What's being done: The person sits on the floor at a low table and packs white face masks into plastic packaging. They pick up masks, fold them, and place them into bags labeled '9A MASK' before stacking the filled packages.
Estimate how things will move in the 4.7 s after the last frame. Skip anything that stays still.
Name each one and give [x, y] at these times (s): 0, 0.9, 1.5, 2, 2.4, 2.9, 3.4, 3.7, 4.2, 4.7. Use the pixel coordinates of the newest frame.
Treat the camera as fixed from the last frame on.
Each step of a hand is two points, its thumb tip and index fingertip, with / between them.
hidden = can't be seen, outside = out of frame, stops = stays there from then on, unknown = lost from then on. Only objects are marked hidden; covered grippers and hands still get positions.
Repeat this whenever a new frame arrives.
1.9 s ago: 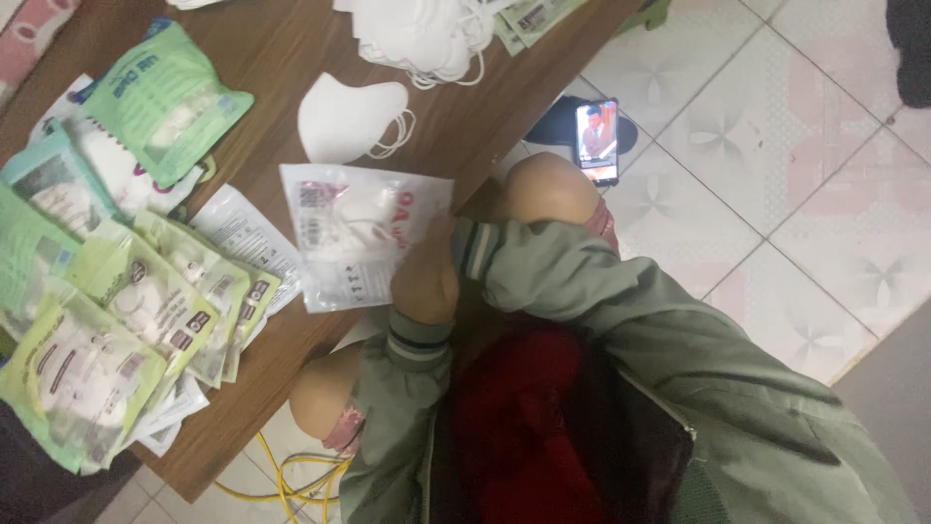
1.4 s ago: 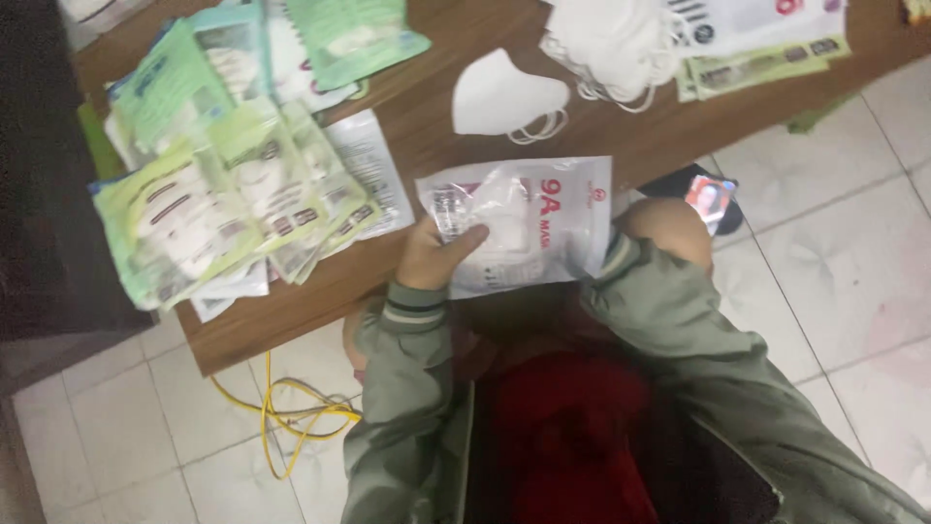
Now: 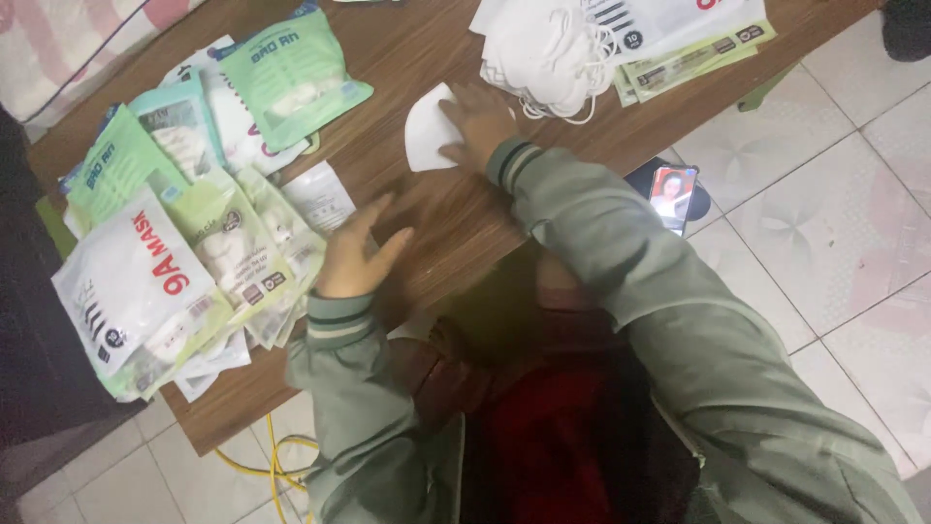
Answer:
small stack of white masks: [436, 128] [439, 149] [418, 170] [423, 173] [429, 174] [426, 180] [422, 184] [404, 190] [406, 193] [396, 194]
large pile of white masks: [545, 52] [545, 52] [545, 52] [545, 52] [545, 52] [545, 52] [545, 52] [545, 52] [528, 27] [489, 55]
left hand: [407, 232]/[388, 193] [403, 200]/[390, 183] [364, 198]/[368, 194] [361, 196]/[365, 190] [365, 194]/[371, 187] [367, 202]/[376, 197] [356, 197]/[368, 195] [359, 197]/[367, 203] [360, 194]/[368, 207] [347, 199]/[355, 218]
right hand: [444, 153]/[442, 102] [444, 142]/[440, 126] [445, 147]/[447, 149] [444, 145]/[436, 144] [446, 145]/[437, 142] [437, 161]/[433, 158] [432, 169]/[430, 162] [459, 129]/[452, 96] [550, 84]/[523, 36] [508, 78]/[505, 52]

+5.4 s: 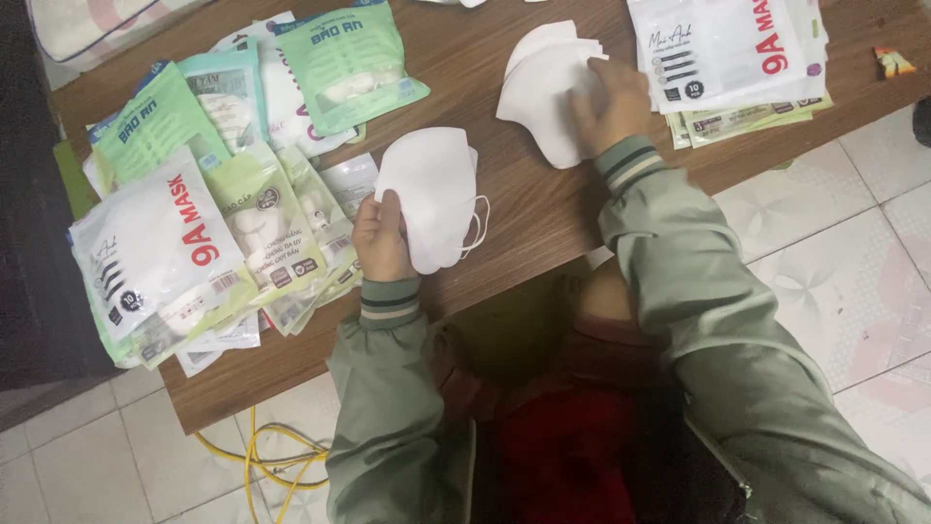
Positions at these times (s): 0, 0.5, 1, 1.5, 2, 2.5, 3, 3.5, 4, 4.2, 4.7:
small stack of white masks: [431, 195] [429, 196] [429, 196] [409, 193] [406, 194] [409, 193] [413, 196] [434, 201] [444, 209] [447, 206] [455, 212]
white face mask: hidden hidden hidden [493, 144] [571, 29] [565, 75] [567, 67] [457, 196] [487, 217] [513, 239] [508, 233]
left hand: [387, 193]/[393, 214] [388, 194]/[393, 216] [388, 193]/[391, 214] [367, 196]/[374, 200] [366, 197]/[375, 204] [368, 196]/[376, 199] [372, 198]/[381, 202] [398, 199]/[405, 199] [408, 197]/[414, 196] [411, 197]/[419, 195] [432, 201]/[441, 195]
right hand: [573, 87]/[588, 60] [548, 124]/[607, 50] [555, 126]/[564, 65] [523, 144]/[507, 123] [597, 73]/[578, 42] [568, 90]/[583, 84] [603, 60]/[604, 35] [453, 248]/[440, 223] [483, 187]/[479, 142] [497, 214]/[494, 175] [505, 196]/[502, 191]

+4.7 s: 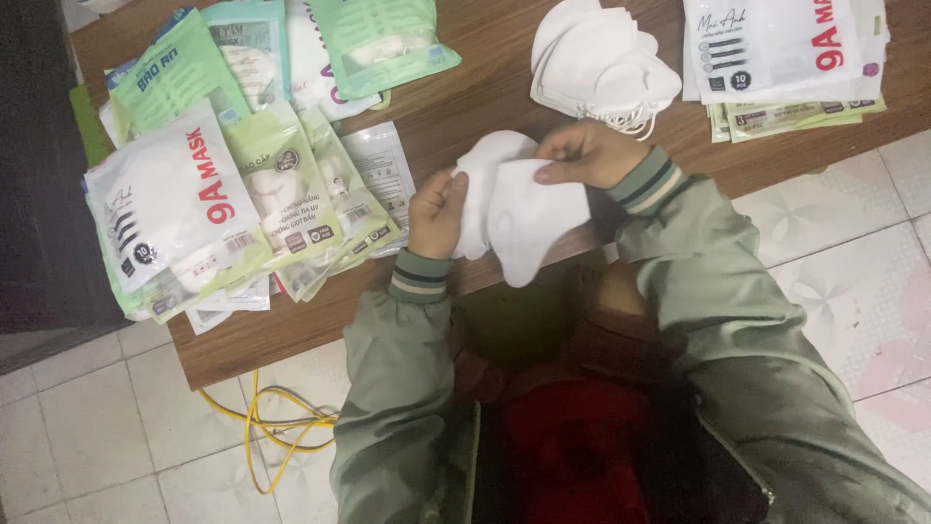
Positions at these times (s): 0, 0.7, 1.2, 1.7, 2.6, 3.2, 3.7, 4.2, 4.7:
small stack of white masks: [480, 189] [481, 210] [483, 214] [481, 201] [486, 211] [488, 212] [488, 212] [484, 209] [482, 193]
white face mask: [534, 215] [521, 197] [528, 192] [524, 179] [521, 192] [523, 205] [521, 207] [516, 201] [505, 184]
left hand: [457, 176]/[467, 170] [473, 182]/[474, 161] [482, 200]/[488, 174] [465, 184]/[467, 170] [472, 183]/[480, 166] [469, 181]/[483, 173] [470, 182]/[487, 181] [472, 178]/[484, 169] [454, 175]/[463, 162]
right hand: [535, 176]/[532, 171] [517, 152]/[524, 140] [529, 141]/[535, 133] [527, 128]/[536, 121] [521, 146]/[528, 135] [514, 163]/[520, 150] [513, 168]/[516, 153] [518, 140]/[519, 138] [527, 149]/[538, 152]

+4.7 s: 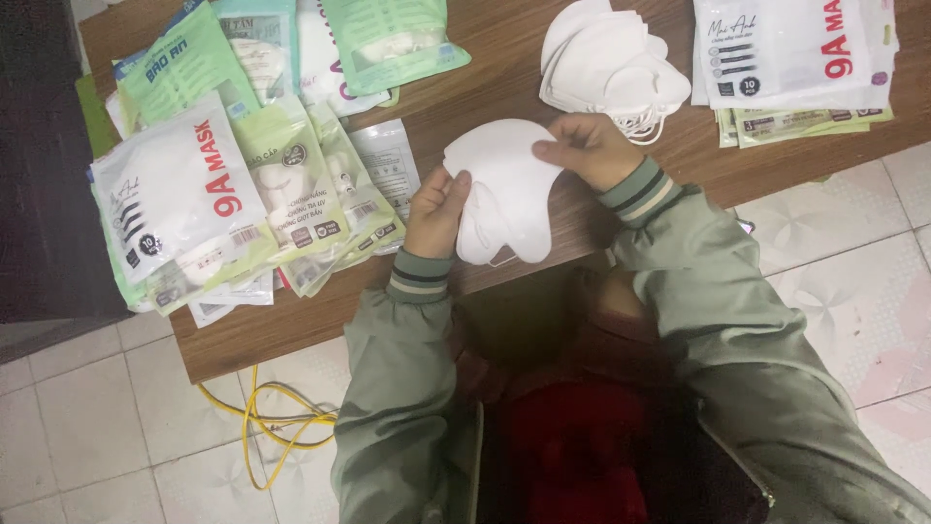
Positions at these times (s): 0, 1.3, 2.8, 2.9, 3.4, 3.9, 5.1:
small stack of white masks: [487, 194] [500, 208] [490, 176] [477, 152] [480, 176] [479, 201] [474, 185]
white face mask: [511, 185] [512, 205] hidden hidden hidden hidden hidden
left hand: [460, 175]/[470, 162] [475, 179]/[486, 171] [461, 176]/[468, 172] [466, 177]/[467, 157] [480, 170]/[445, 143] [454, 172]/[455, 160] [443, 172]/[448, 154]
right hand: [534, 150]/[544, 154] [492, 189]/[477, 154] [516, 138]/[529, 116] [499, 160]/[508, 121] [517, 167]/[505, 125] [586, 70]/[580, 48] [628, 29]/outside

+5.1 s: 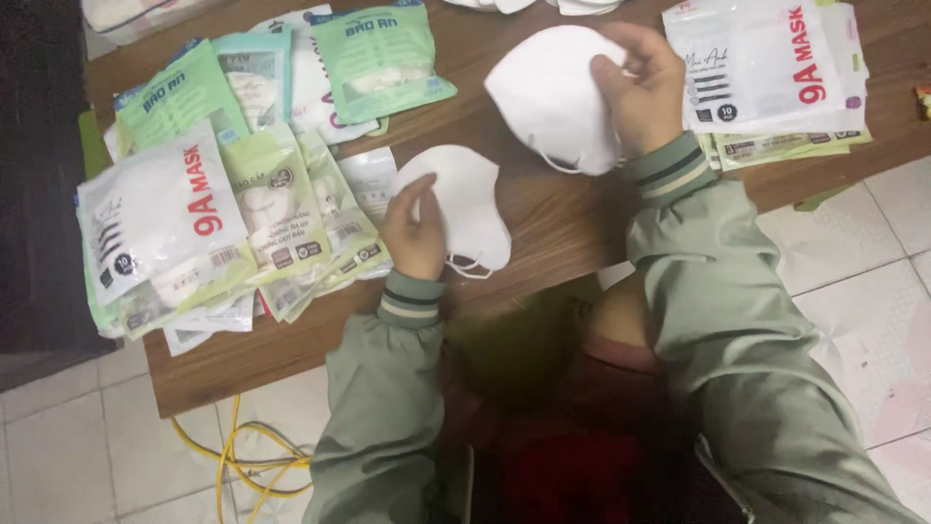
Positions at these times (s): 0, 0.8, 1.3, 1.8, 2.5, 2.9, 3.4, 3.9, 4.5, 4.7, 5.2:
small stack of white masks: [457, 207] [463, 186] [466, 195] [466, 195] [456, 189] [462, 196] [458, 181] stops
white face mask: [556, 96] [466, 182] [469, 191] [469, 191] hidden hidden hidden hidden hidden hidden hidden
white face mask: hidden hidden hidden [584, 95] [531, 100] [481, 164] [463, 172] stops
white face mask: hidden hidden hidden hidden hidden hidden hidden hidden [577, 118] [578, 123] [558, 108]
left hand: [426, 194]/[431, 177] [423, 159]/[432, 152] [426, 166]/[436, 165] [425, 165]/[437, 162] [412, 162]/[429, 161] [405, 159]/[432, 150] stops
right hand: [595, 60]/[606, 30] [597, 83]/[627, 46] [595, 74]/[608, 24] [610, 85]/[626, 79] [567, 86]/[589, 88] [508, 145]/[533, 152] [546, 102]/[548, 100] [579, 125]/[611, 58] [590, 93]/[650, 12] [584, 111]/[648, 30] [583, 76]/[600, 90]

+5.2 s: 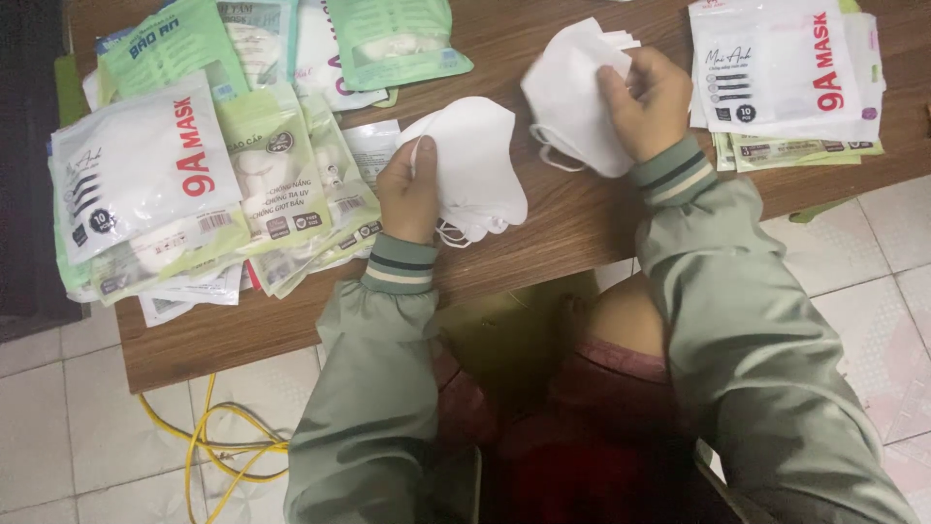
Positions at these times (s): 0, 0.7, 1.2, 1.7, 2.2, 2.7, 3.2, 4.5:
small stack of white masks: [465, 164] [478, 176] [479, 173] [476, 172] [476, 171] [477, 169] [467, 169] [482, 175]
white face mask: [576, 99] [495, 165] [485, 168] [480, 168] [480, 167] [481, 165] hidden hidden
white face mask: hidden hidden hidden hidden hidden [589, 97] [544, 102] [489, 153]
left hand: [425, 139]/[445, 135] [428, 139]/[458, 144] [443, 148]/[453, 141] [442, 147]/[453, 139] [442, 146]/[450, 138] [444, 144]/[452, 136] [430, 139]/[439, 131] [449, 139]/[457, 137]
right hand: [606, 68]/[622, 84] [525, 130]/[529, 141] [534, 117]/[536, 113] [602, 116]/[630, 61] [600, 120]/[634, 67] [618, 86]/[622, 88] [577, 90]/[595, 104] [513, 137]/[511, 133]

